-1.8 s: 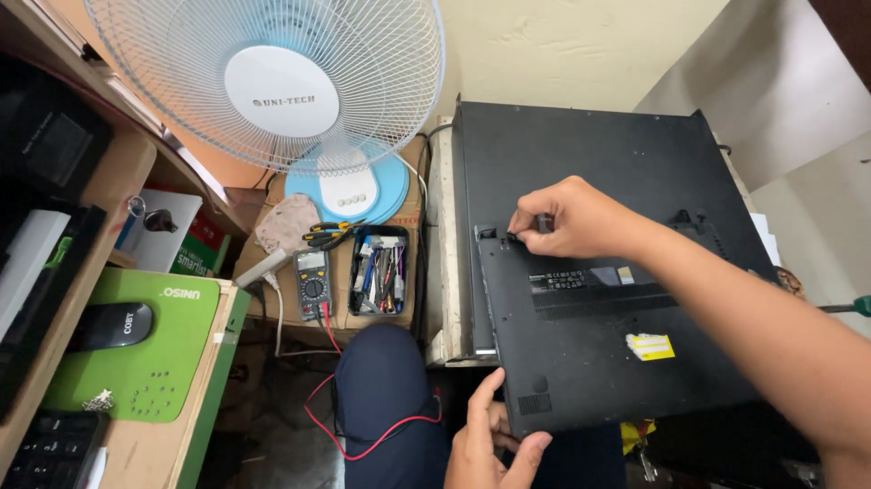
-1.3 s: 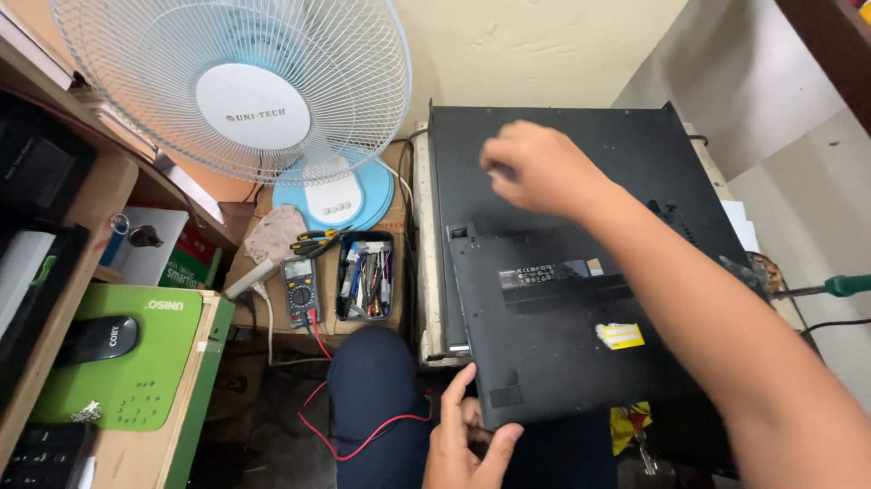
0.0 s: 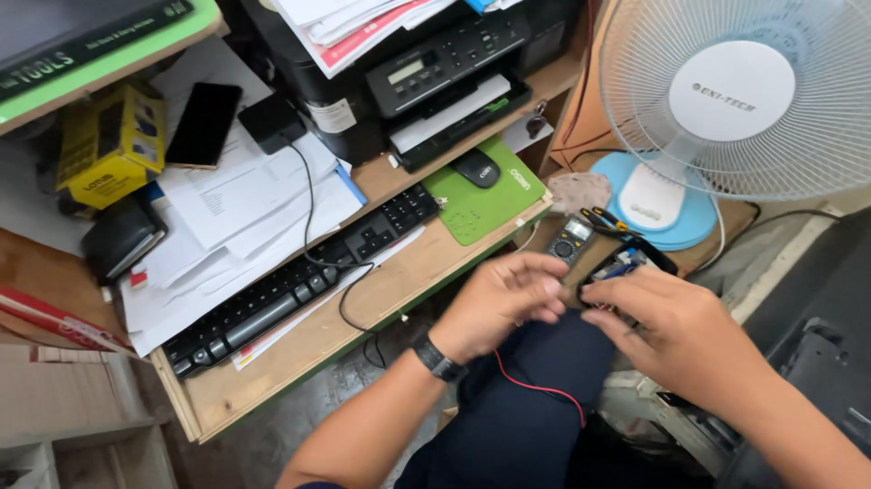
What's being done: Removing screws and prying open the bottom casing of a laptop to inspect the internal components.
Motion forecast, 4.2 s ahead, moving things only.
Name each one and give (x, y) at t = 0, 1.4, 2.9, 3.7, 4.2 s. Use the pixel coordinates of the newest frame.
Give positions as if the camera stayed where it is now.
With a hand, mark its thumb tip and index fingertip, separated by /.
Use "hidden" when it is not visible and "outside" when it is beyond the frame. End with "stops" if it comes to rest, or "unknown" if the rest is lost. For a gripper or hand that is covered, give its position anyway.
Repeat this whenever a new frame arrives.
left hand: (558, 290)/(564, 271) (636, 255)/(651, 246) outside outside outside
right hand: (589, 321)/(586, 301) outside outside outside outside

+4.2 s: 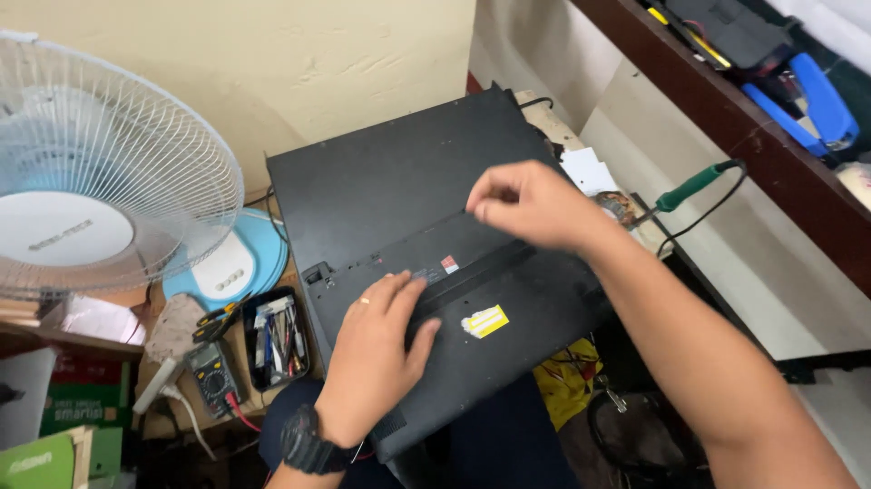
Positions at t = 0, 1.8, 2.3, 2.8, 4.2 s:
left hand: (434, 323)/(422, 282) outside outside outside (332, 311)/(301, 277)

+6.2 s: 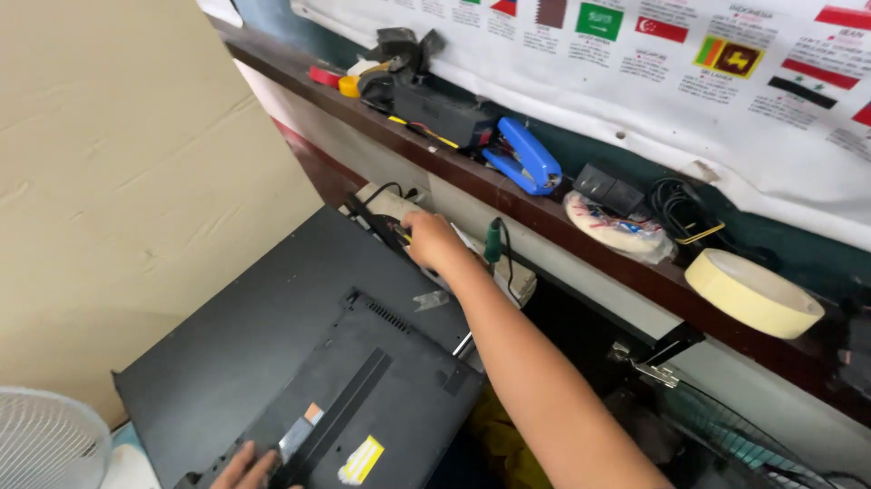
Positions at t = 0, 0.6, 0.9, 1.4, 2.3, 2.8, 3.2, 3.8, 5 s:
left hand: (275, 478)/(270, 441) outside outside outside outside outside outside outside outside/(172, 480)
right hand: (421, 245)/(401, 224) (343, 342)/(339, 341) outside outside outside outside outside outside outside

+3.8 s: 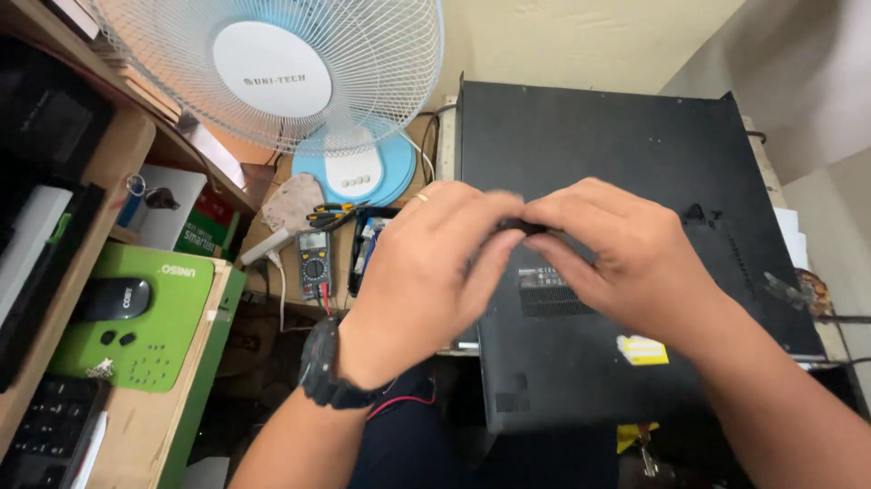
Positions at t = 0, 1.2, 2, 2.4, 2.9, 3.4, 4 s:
black precision screwdriver: (520, 225) (500, 203) (511, 204) (511, 199) (510, 197) (510, 195) (514, 191)
left hand: (512, 229)/(518, 210) (503, 270)/(489, 215) (505, 222)/(515, 215) (508, 220)/(509, 217) (513, 219)/(498, 219) (505, 216)/(503, 210) (476, 219)/(485, 203)
right hand: (530, 235)/(526, 219) (505, 207)/(500, 192) (510, 188)/(497, 169) (509, 190)/(505, 162) (516, 178)/(508, 153) (524, 188)/(515, 136) (504, 213)/(500, 185)

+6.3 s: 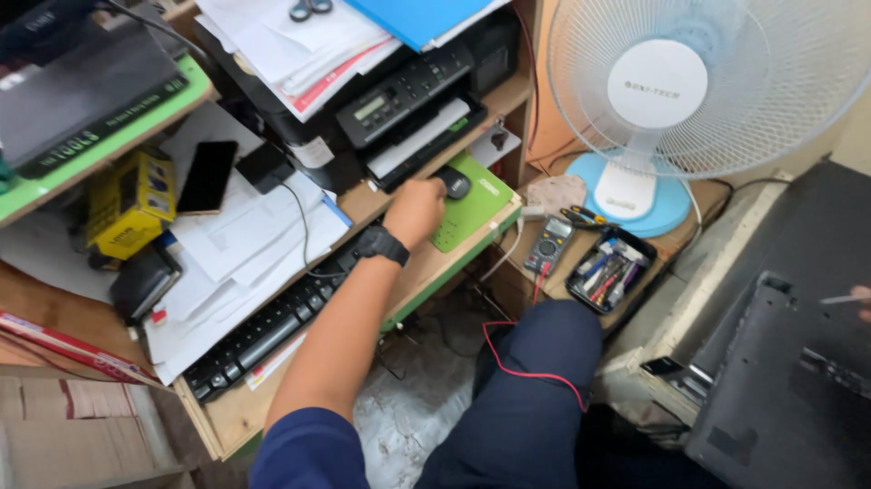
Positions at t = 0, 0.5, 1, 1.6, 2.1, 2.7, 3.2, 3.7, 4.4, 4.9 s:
left hand: (437, 201)/(441, 200) (440, 199)/(437, 202) (480, 201)/(479, 205) outside outside outside outside outside outside outside

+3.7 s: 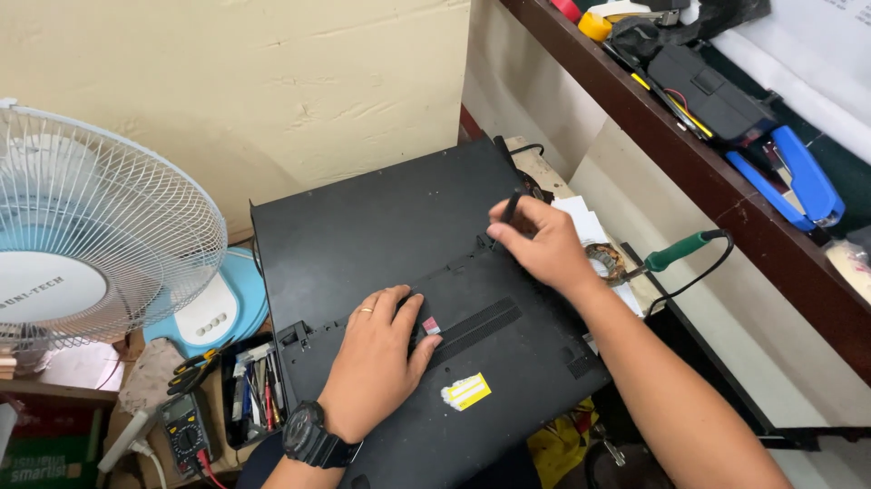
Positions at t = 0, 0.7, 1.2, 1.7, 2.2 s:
black precision screwdriver: (506, 216) (503, 218) (525, 201) (521, 207) (528, 206)
left hand: (435, 337)/(420, 300) (434, 338)/(419, 299) (431, 333)/(417, 296) (425, 322)/(416, 299) (426, 320)/(417, 295)
right hand: (495, 226)/(495, 214) (492, 238)/(491, 222) (506, 222)/(509, 197) (510, 223)/(511, 210) (512, 221)/(513, 206)

